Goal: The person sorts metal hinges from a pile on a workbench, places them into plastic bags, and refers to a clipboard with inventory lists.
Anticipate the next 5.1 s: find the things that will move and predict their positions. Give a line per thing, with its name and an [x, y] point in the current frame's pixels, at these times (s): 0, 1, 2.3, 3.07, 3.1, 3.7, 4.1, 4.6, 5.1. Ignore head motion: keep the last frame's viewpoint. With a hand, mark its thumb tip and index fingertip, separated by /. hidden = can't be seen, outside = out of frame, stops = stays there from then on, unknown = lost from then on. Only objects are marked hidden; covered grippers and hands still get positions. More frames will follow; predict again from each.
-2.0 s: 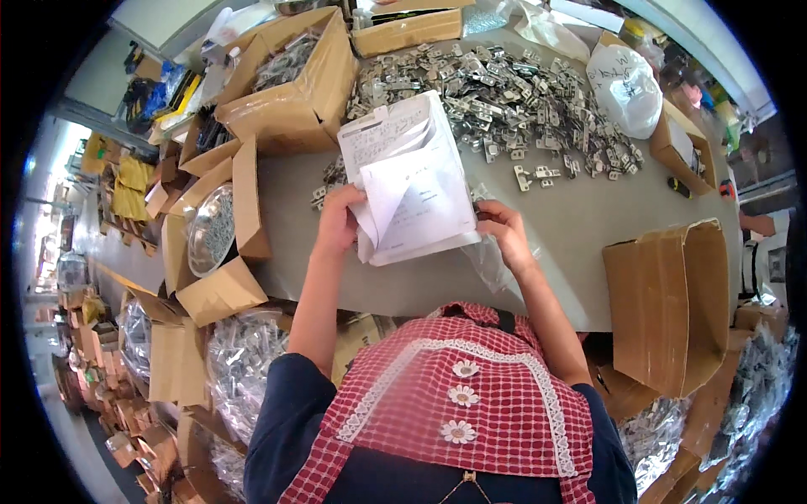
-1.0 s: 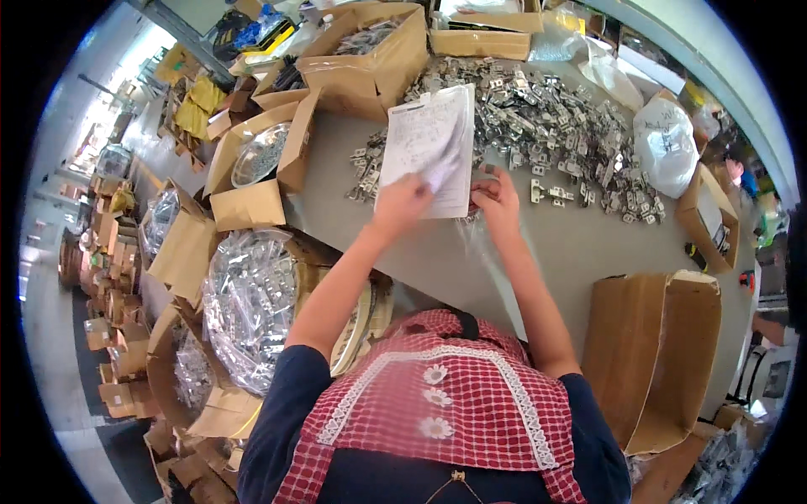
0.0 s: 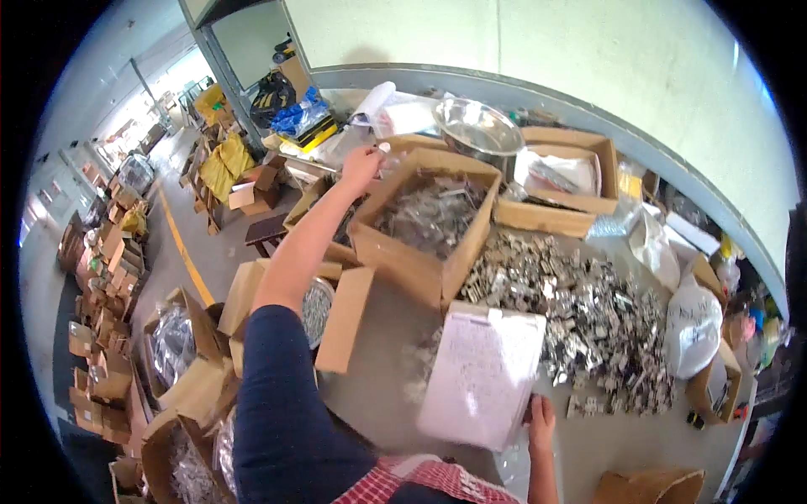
blue clipboard with papers: [403, 117] [409, 121] [369, 164] [517, 383] [520, 386] [517, 391] [513, 389] [516, 398] [520, 419]
left hand: [381, 156]/[384, 161] [371, 114]/[370, 118] [249, 68]/[253, 70] [477, 321]/[469, 300] [478, 328]/[469, 299] [506, 431]/[513, 398] [509, 439]/[512, 402] [502, 434]/[510, 400] [470, 384]/[498, 359]
right hand: [539, 398]/[532, 402] [554, 425]/[555, 420] [560, 378]/[568, 368] [546, 413]/[571, 385] [545, 417]/[570, 390] [542, 441]/[556, 420] [538, 440]/[552, 428] [542, 448]/[552, 429] [545, 441]/[562, 423]

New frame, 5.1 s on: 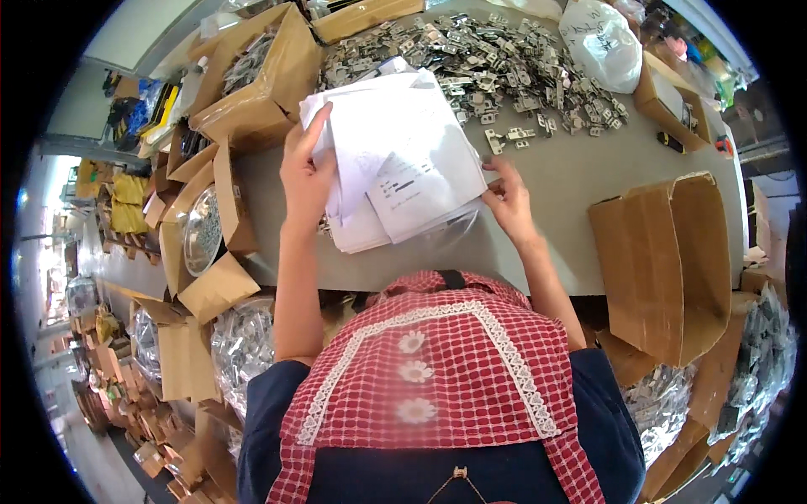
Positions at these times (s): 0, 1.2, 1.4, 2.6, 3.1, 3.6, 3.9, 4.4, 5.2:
small metal hinge: [488, 165] [470, 172] [461, 161] [474, 172] [458, 158] [473, 171] [458, 158] [467, 175] [457, 196]
left hand: [332, 157]/[330, 111] [378, 145]/[375, 127] [423, 178]/[429, 162] [382, 155]/[369, 143] [421, 206]/[413, 182] [370, 169]/[355, 145] [410, 200]/[403, 175] [375, 185]/[380, 148] [403, 205]/[395, 172]
right hand: [486, 191]/[490, 162] [467, 183]/[470, 169] [451, 169]/[457, 159] [469, 206]/[473, 169] [441, 181]/[455, 153] [459, 201]/[469, 169] [442, 184]/[456, 156] [453, 196]/[462, 181] [457, 189]/[454, 198]

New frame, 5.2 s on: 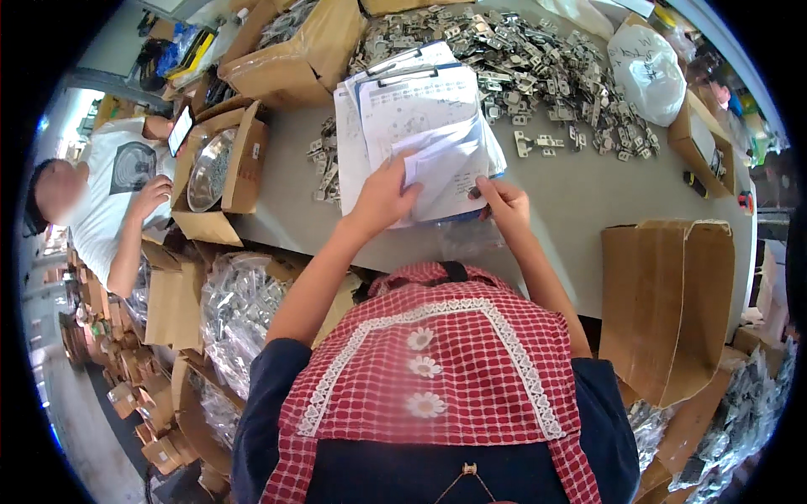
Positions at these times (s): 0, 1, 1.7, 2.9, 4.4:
left hand: [421, 188]/[419, 153] [341, 51]/[343, 20] [359, 66]/[358, 41] [356, 63]/[353, 42] [349, 60]/[357, 36]
right hand: [478, 183]/[473, 192] [484, 208]/[491, 186] [484, 211]/[491, 193] [485, 208]/[491, 187] [486, 203]/[497, 186]

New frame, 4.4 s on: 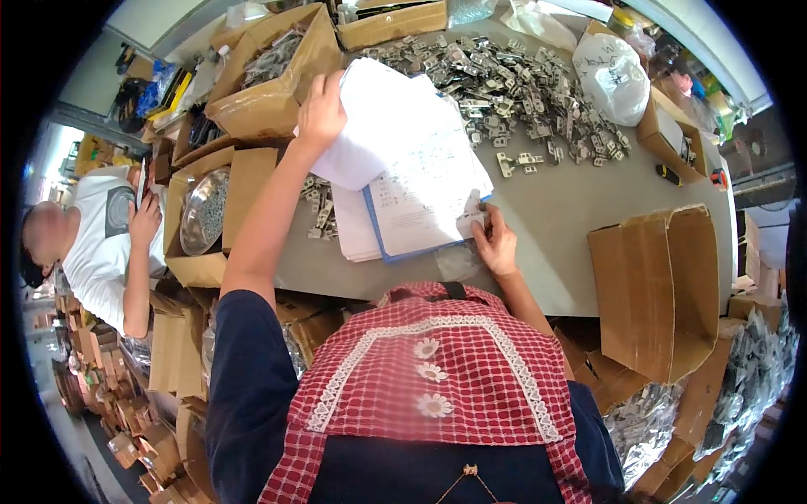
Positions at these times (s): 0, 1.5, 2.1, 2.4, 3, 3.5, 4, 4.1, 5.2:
left hand: [335, 97]/[341, 73] [338, 119]/[339, 95] [340, 128]/[338, 108] stops

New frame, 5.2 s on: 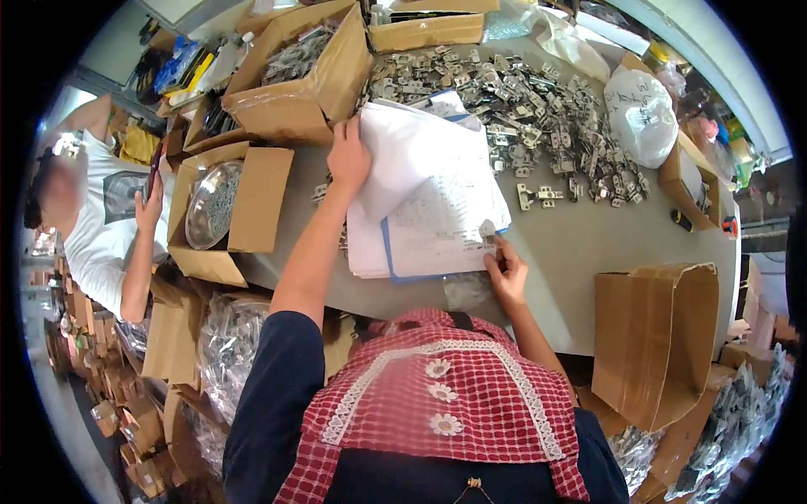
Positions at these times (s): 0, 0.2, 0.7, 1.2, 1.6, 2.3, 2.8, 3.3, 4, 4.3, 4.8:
left hand: [358, 138]/[358, 118] [359, 140]/[358, 118] [359, 138]/[360, 118] [359, 137]/[358, 117] [359, 137]/[358, 117] [359, 138]/[358, 117] [358, 140]/[357, 118] [358, 138]/[359, 116] [352, 127]/[357, 108] [336, 176]/[332, 163] [369, 263]/[349, 244]
right hand: [488, 257]/[493, 242] [488, 258]/[494, 241] [488, 258]/[494, 242] [489, 258]/[494, 242] [488, 257]/[492, 245] [488, 256]/[491, 248] [488, 257]/[491, 249] [487, 255]/[490, 247] [486, 253]/[489, 244] [484, 249]/[484, 237] [505, 233]/[496, 236]

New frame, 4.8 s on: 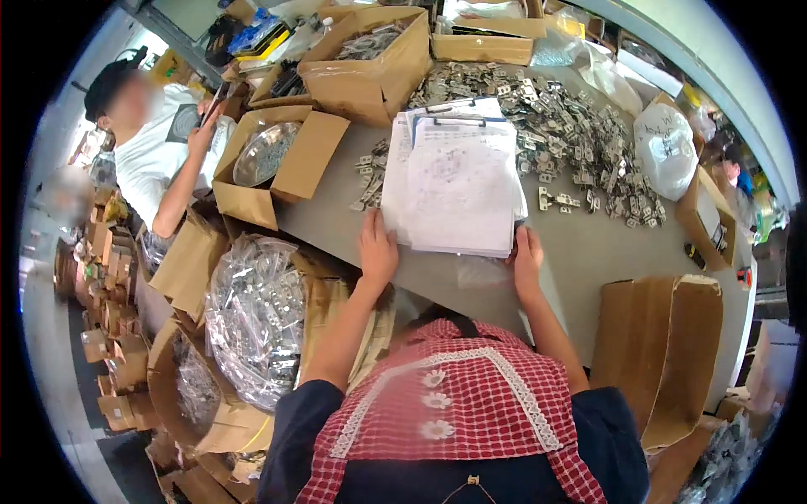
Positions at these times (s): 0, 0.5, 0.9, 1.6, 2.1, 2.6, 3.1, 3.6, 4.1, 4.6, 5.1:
blue clipboard with papers: [462, 185] [463, 184] [466, 183] [466, 191] [467, 195] [466, 216] [512, 167] [458, 49] [457, 17] [467, 13] [467, 13]
clipboard with handwritten sheets: [454, 110] [454, 110] [454, 110] [454, 110] [454, 110] [454, 110] [454, 110] [464, 167] [448, 144] [455, 149] [473, 165]
left hand: [393, 233]/[380, 211] [392, 229]/[374, 205] [432, 234]/[451, 218] [461, 266]/[477, 262] [473, 187]/[484, 160] [477, 277]/[495, 250] [475, 267]/[488, 231] [478, 263]/[486, 238] [473, 261]/[485, 247] [473, 274]/[483, 247] [468, 260]/[478, 245]
right hand: [523, 228]/[513, 232] [507, 233]/[509, 230] [512, 235]/[516, 233] [519, 227]/[514, 247] [512, 234]/[510, 242] [501, 242]/[502, 240] [557, 194]/[550, 183] [501, 65]/[496, 67] [470, 24]/[474, 28] [502, 76]/[508, 74] [518, 196]/[534, 170]

